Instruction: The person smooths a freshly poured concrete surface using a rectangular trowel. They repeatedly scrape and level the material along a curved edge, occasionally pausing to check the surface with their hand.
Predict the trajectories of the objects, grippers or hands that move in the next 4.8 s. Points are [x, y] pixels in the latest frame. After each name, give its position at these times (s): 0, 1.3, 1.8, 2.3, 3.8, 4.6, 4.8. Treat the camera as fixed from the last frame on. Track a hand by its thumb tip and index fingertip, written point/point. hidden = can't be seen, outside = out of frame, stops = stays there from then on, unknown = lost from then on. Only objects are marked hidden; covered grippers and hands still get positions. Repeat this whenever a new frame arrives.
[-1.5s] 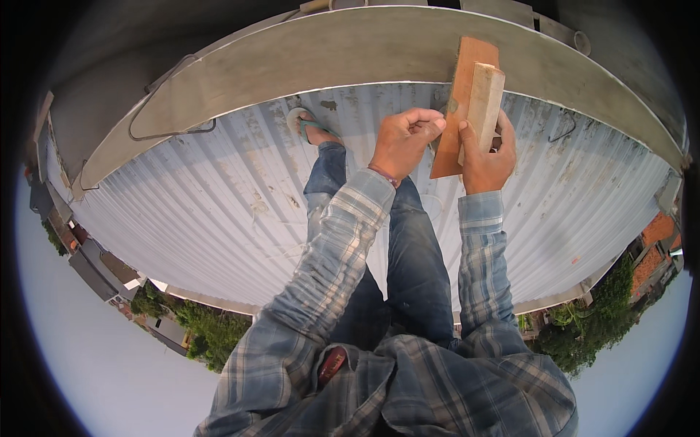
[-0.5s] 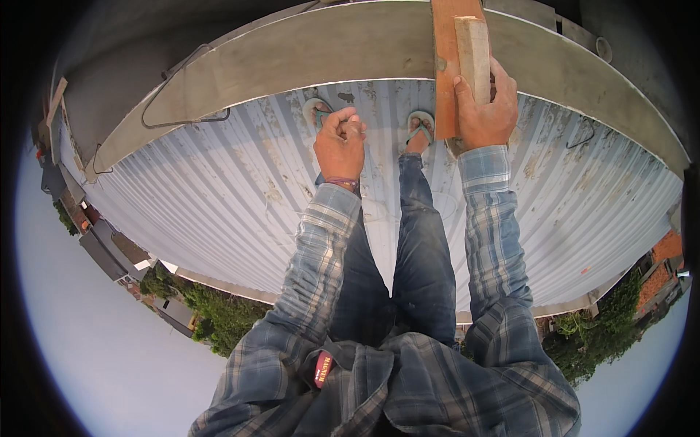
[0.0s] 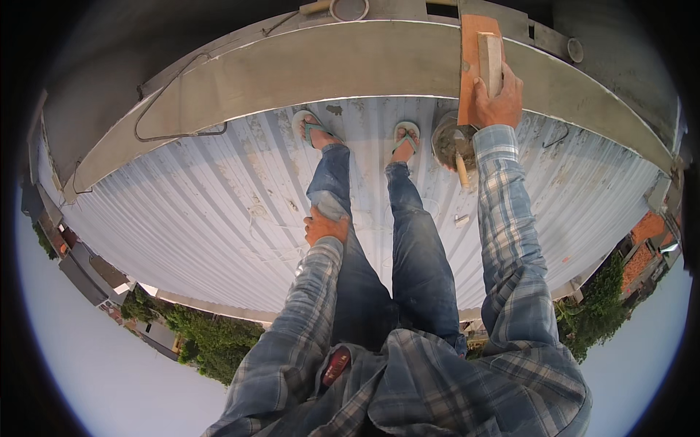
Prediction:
orange rectangular trowel with wooden handle: [480, 70] [407, 82] [414, 70] [424, 66] [355, 73] [527, 86] [354, 49]
left hand: [346, 218]/[315, 212] [327, 197]/[306, 193] [328, 198]/[305, 192] [329, 194]/[306, 188] [327, 191]/[305, 182] [327, 201]/[307, 195] [329, 200]/[309, 196]
right hand: [479, 78]/[500, 62] [419, 98]/[435, 80] [417, 84]/[434, 69] [428, 81]/[445, 67] [378, 88]/[389, 66] [448, 80]/[466, 68] [352, 80]/[367, 57]

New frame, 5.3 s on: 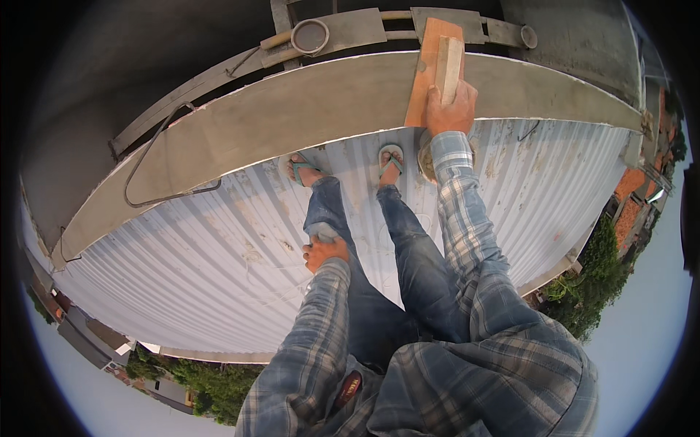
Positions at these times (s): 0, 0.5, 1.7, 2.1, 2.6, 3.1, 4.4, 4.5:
orange rectangular trowel with wooden handle: [436, 73] [531, 92] [266, 97] [249, 105] [244, 112] [257, 123] [254, 110] [277, 136]
right hand: [427, 92]/[445, 84] [524, 100]/[538, 99] [275, 110]/[283, 79] [256, 116]/[261, 86] [258, 122]/[258, 92] [269, 133]/[269, 103] [265, 127]/[265, 94] [280, 140]/[278, 111]

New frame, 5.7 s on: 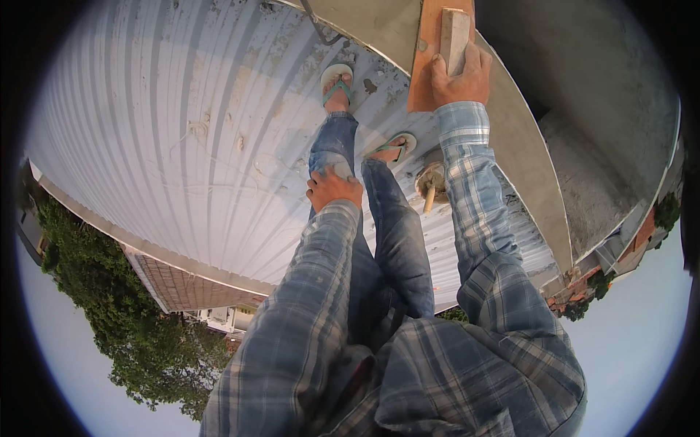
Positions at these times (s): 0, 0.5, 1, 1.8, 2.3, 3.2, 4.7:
orange rectangular trowel with wooden handle: [444, 49] [460, 65] [439, 70] [471, 64] [437, 83] [510, 140] [437, 48]
right hand: [437, 68]/[464, 50] [451, 69]/[475, 57] [444, 78]/[468, 61] [459, 76]/[482, 60] [441, 94]/[461, 76] [501, 134]/[515, 133] [430, 59]/[449, 44]

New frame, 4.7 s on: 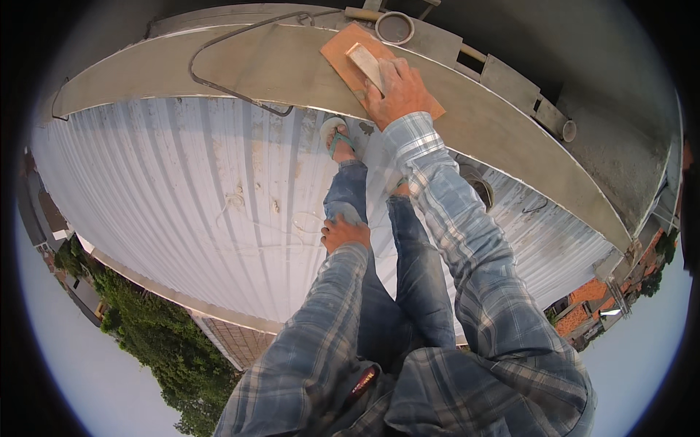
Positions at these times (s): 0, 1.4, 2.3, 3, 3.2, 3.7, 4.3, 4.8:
orange rectangular trowel with wooden handle: [377, 75] [454, 116] [374, 86] [490, 129] [342, 75] [547, 172] [532, 155] [334, 98]
left hand: [358, 226]/[337, 217] [348, 226]/[328, 219] [353, 221]/[333, 215] [353, 221]/[332, 215] [352, 223]/[333, 215] [348, 219]/[327, 212] [340, 213]/[319, 202] [324, 206]/[307, 194]
right hand: [376, 89]/[387, 65] [448, 120]/[464, 120] [383, 98]/[400, 77] [479, 127]/[496, 119] [341, 89]/[358, 68] [541, 172]/[558, 169] [527, 162]/[548, 153] [322, 112]/[344, 84]

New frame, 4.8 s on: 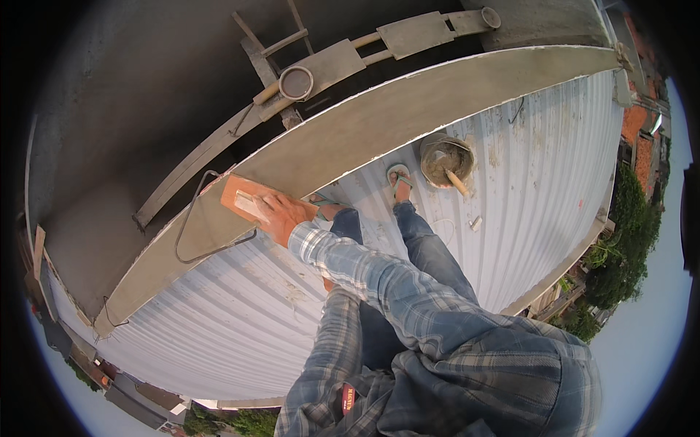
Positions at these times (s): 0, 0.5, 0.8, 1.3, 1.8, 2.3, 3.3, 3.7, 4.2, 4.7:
orange rectangular trowel with wooden handle: [266, 204] [447, 153] [425, 151] [383, 167] [384, 124] [319, 157] [253, 173] [253, 184] [274, 186] [256, 172]
left hand: [338, 261]/[323, 261] [259, 269]/[253, 268] [195, 267]/[184, 278] [345, 190]/[326, 182] [298, 308]/[278, 303] [300, 303]/[283, 303] [301, 300]/[290, 304] stops
right hand: [268, 218]/[263, 191] [438, 165]/[421, 150] [426, 170]/[403, 156] [390, 183]/[366, 172] [387, 131]/[400, 111] [316, 168]/[318, 140] [263, 185]/[265, 159] [261, 193]/[259, 167] [269, 191]/[270, 167] [262, 181]/[266, 158]

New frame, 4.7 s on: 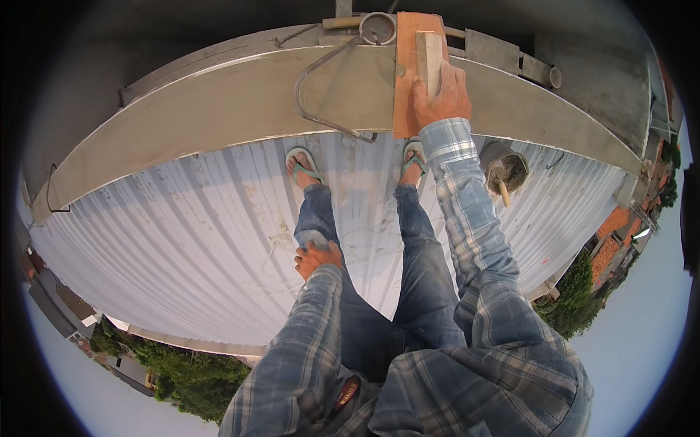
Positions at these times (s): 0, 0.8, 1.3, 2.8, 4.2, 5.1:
orange rectangular trowel with wooden handle: [422, 73] [397, 101] [450, 106] [442, 108] [419, 67] [436, 81]
right hand: [427, 86]/[445, 70] [400, 98]/[419, 71] [448, 105]/[468, 88] [440, 112]/[460, 91] [420, 67]/[438, 40] [436, 81]/[456, 63]

